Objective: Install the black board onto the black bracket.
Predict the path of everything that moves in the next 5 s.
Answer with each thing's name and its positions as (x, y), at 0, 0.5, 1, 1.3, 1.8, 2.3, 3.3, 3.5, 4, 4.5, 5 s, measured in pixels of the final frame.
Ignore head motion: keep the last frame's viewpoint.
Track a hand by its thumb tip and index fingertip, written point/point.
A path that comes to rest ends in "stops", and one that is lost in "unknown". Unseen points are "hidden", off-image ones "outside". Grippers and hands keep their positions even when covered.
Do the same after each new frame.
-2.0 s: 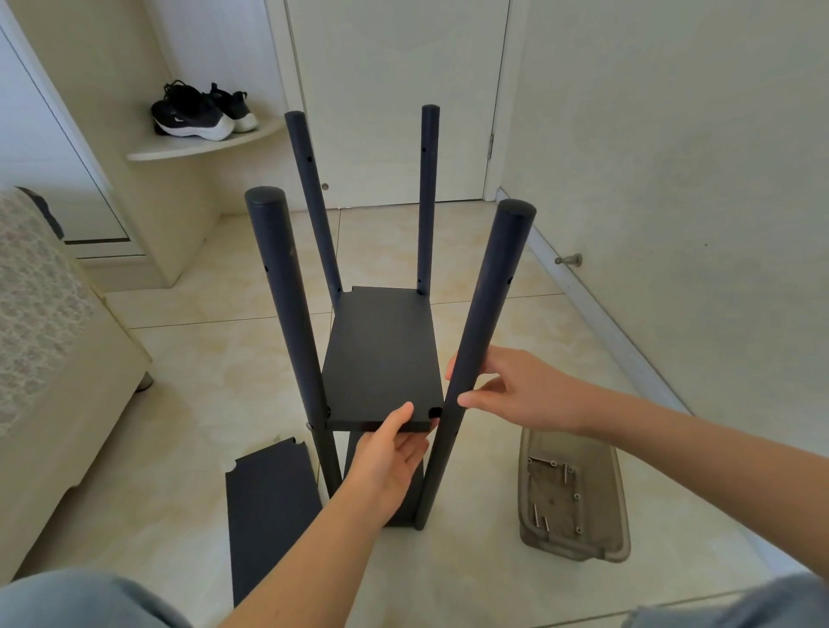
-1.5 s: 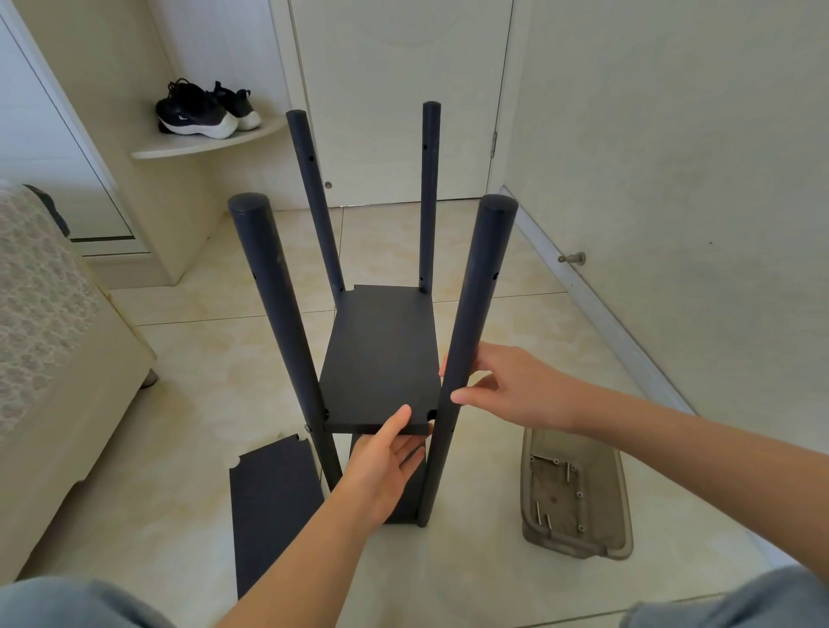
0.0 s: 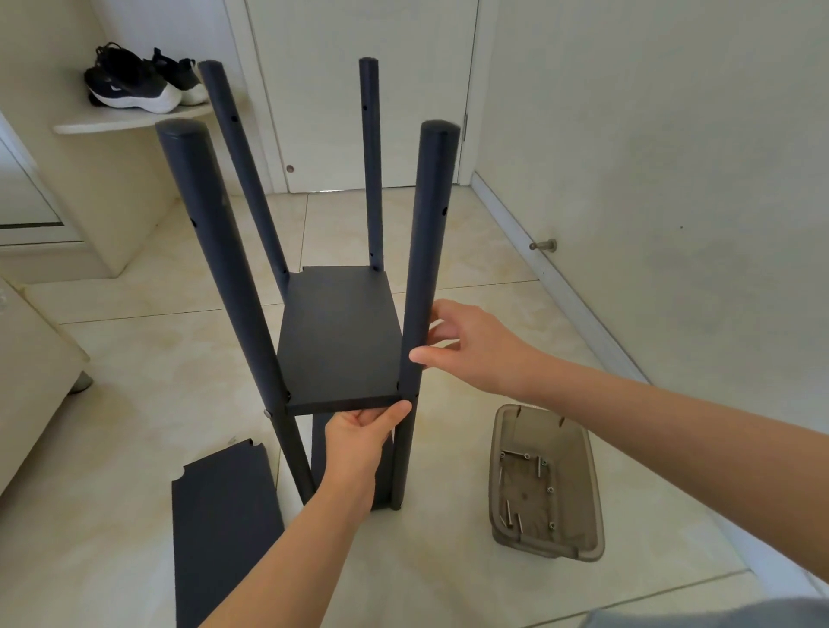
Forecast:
black four-post rack frame: (416, 330) (413, 334) (404, 340) (406, 347) (405, 351) (406, 348) (429, 345) stops
silver bolt: hidden hidden hidden hidden hidden (508, 508) (439, 398) (437, 400) (436, 402) stops
right hand: (407, 345)/(407, 317) (489, 410)/(485, 401) (508, 516)/(507, 510) (509, 531)/(516, 528) (520, 519)/(512, 511) (515, 518)/(523, 516) (447, 411)/(450, 410) (445, 414)/(447, 415) (446, 414)/(444, 416) stops

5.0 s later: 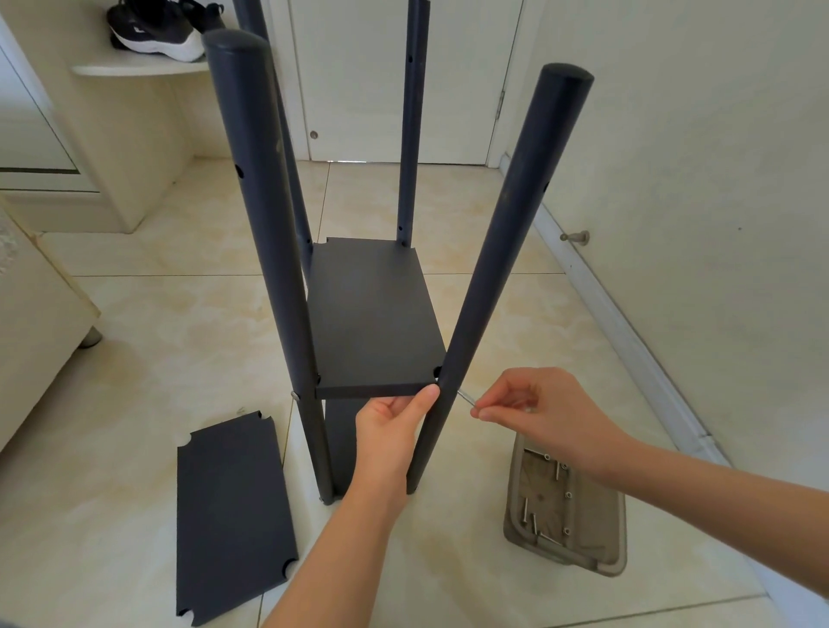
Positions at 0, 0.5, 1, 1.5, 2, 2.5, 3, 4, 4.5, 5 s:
right hand: (476, 410)/(475, 409) (470, 411)/(476, 412) (463, 405)/(469, 405) (461, 400)/(465, 399) (456, 400)/(465, 396) (454, 396)/(449, 360) (447, 393)/(433, 357) (458, 390)/(448, 370) (455, 385)/(443, 368) (451, 381)/(437, 366)

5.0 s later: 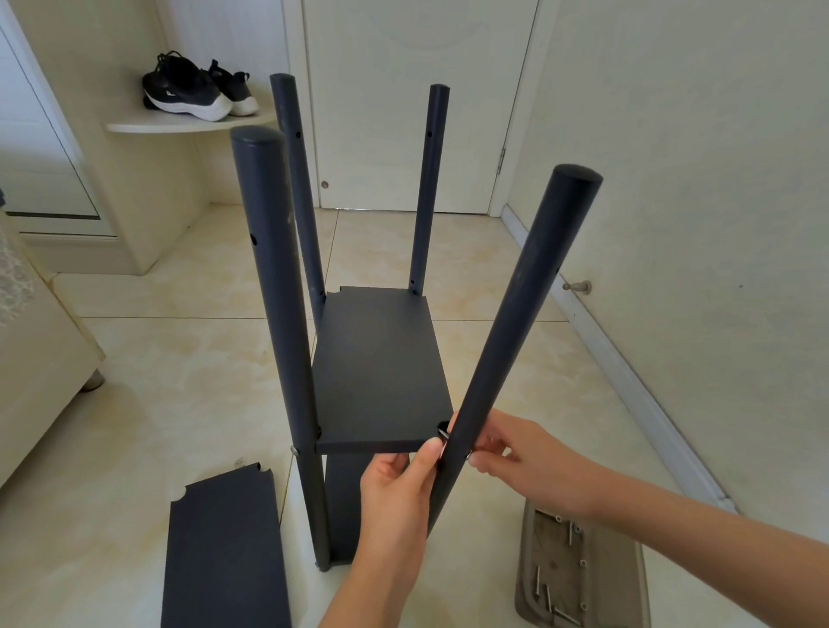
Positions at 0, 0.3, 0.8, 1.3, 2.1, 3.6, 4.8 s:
black four-post rack frame: (484, 385) (480, 385) (477, 384) (465, 385) (453, 388) (440, 383) (415, 393)
silver bolt: (468, 454) (465, 455) (465, 454) (457, 454) (451, 453) hidden hidden
left hand: (435, 441)/(438, 434) (434, 443)/(437, 437) (434, 441)/(435, 435) (431, 447)/(433, 433) (433, 468)/(415, 470) (446, 449)/(415, 404) (440, 444)/(406, 404)
right hand: (462, 443)/(447, 427) (459, 446)/(451, 414) (458, 442)/(453, 408) (450, 443)/(444, 407) (446, 453)/(438, 378) (425, 406)/(414, 405) (538, 583)/(535, 578)

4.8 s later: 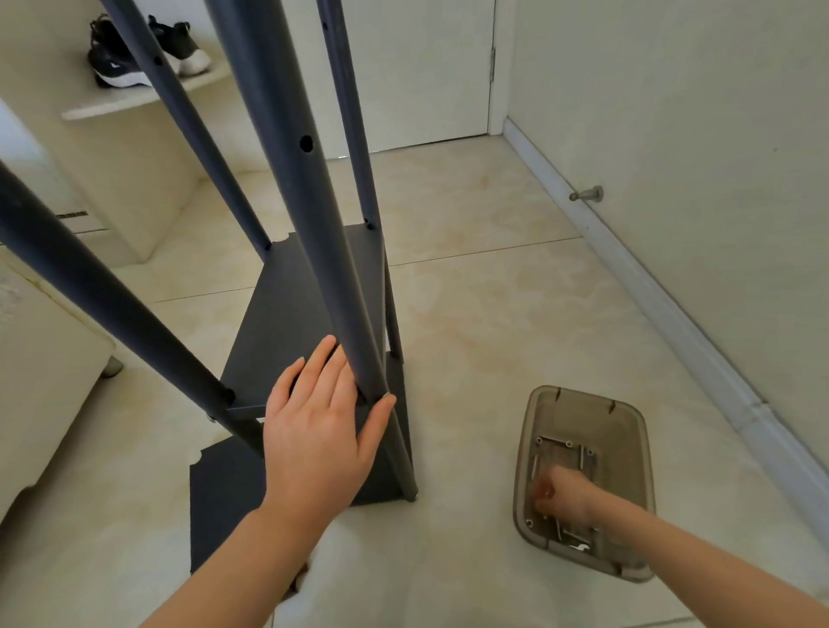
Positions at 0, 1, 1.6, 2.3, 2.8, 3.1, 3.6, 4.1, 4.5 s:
black four-post rack frame: (356, 337) (360, 344) (373, 332) (372, 325) (371, 311) (316, 307) (239, 310) (184, 334) (176, 403)
black notched shelf board: (291, 317) (295, 319) (299, 315) (292, 310) (290, 295) (237, 298) (208, 265) (170, 295) (157, 349)
left hand: (386, 387)/(354, 349) (389, 387)/(359, 353) (393, 390)/(360, 355) (384, 391)/(360, 355) (380, 364)/(367, 321) (332, 351)/(334, 308) (252, 334)/(254, 292) (211, 349)/(200, 311) (185, 406)/(187, 378)
right hand: (542, 508)/(541, 504) (539, 502)/(537, 493) (490, 420)/(490, 425) (381, 368)/(369, 381) (388, 347)/(376, 360) (353, 328)/(346, 342) (291, 310)/(293, 317) (248, 317)/(254, 322) (230, 361)/(234, 360)

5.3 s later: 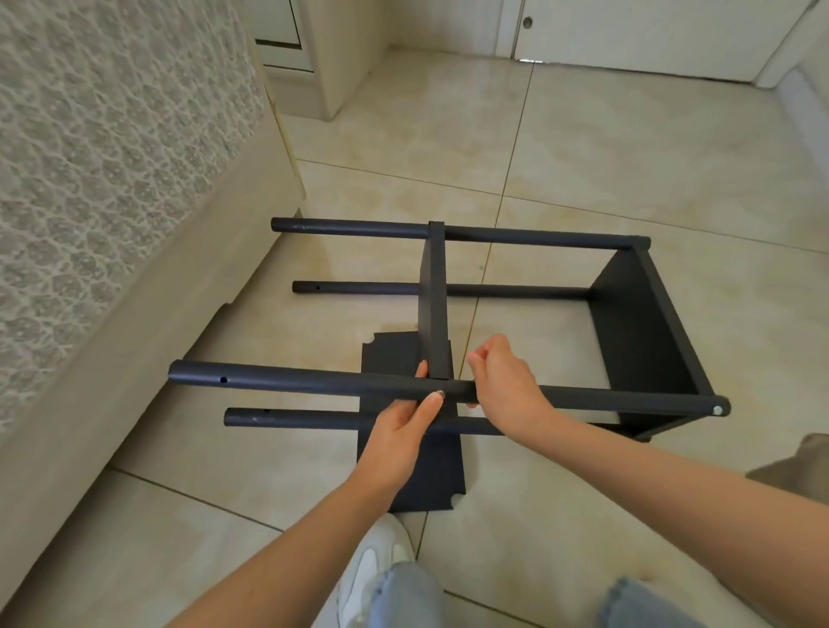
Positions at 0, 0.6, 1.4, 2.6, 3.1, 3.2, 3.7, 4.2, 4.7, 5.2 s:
black four-post rack frame: (453, 390) (447, 413) (459, 414) (456, 414) stops
black notched shelf board: (434, 302) (430, 324) stops
silver bolt: (440, 394) (432, 418) stops
left hand: (442, 393)/(452, 394) (428, 414)/(438, 434) (439, 415)/(449, 353) (440, 417)/(455, 353) (440, 416)/(449, 342) stops
right hand: (469, 355)/(473, 358) (454, 390)/(460, 387) (447, 387)/(457, 396) (451, 387)/(446, 388) (435, 406)/(428, 405) (435, 406)/(426, 406) (427, 406)/(421, 413) (427, 409)/(420, 418) (427, 408)/(427, 416) (432, 409)/(430, 409)

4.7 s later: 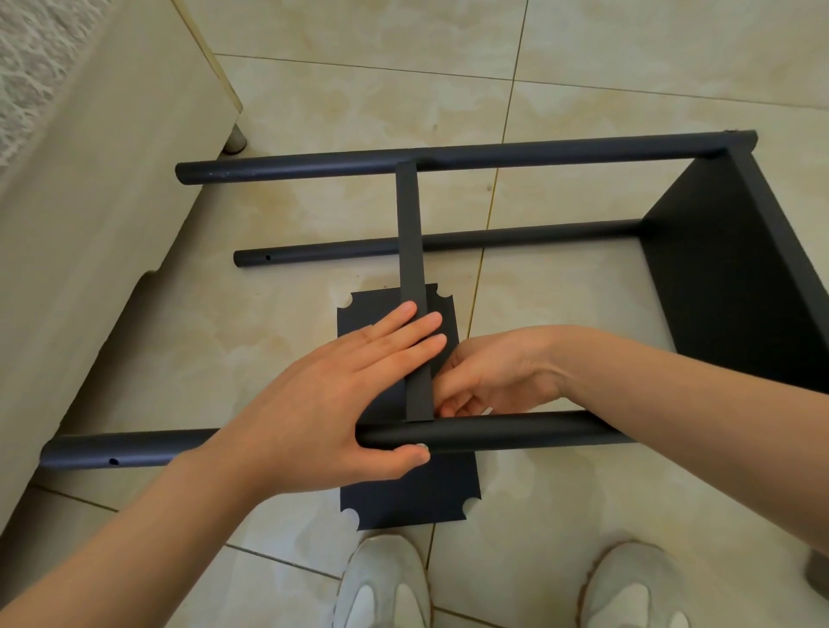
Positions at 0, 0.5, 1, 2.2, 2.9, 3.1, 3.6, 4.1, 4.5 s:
right hand: (420, 412)/(420, 424) (427, 413)/(423, 417) (423, 414)/(422, 421) (427, 414)/(425, 418) (431, 412)/(431, 415) (430, 414)/(433, 417) (426, 417)/(436, 420) (426, 415)/(442, 420) (426, 413)/(434, 417)

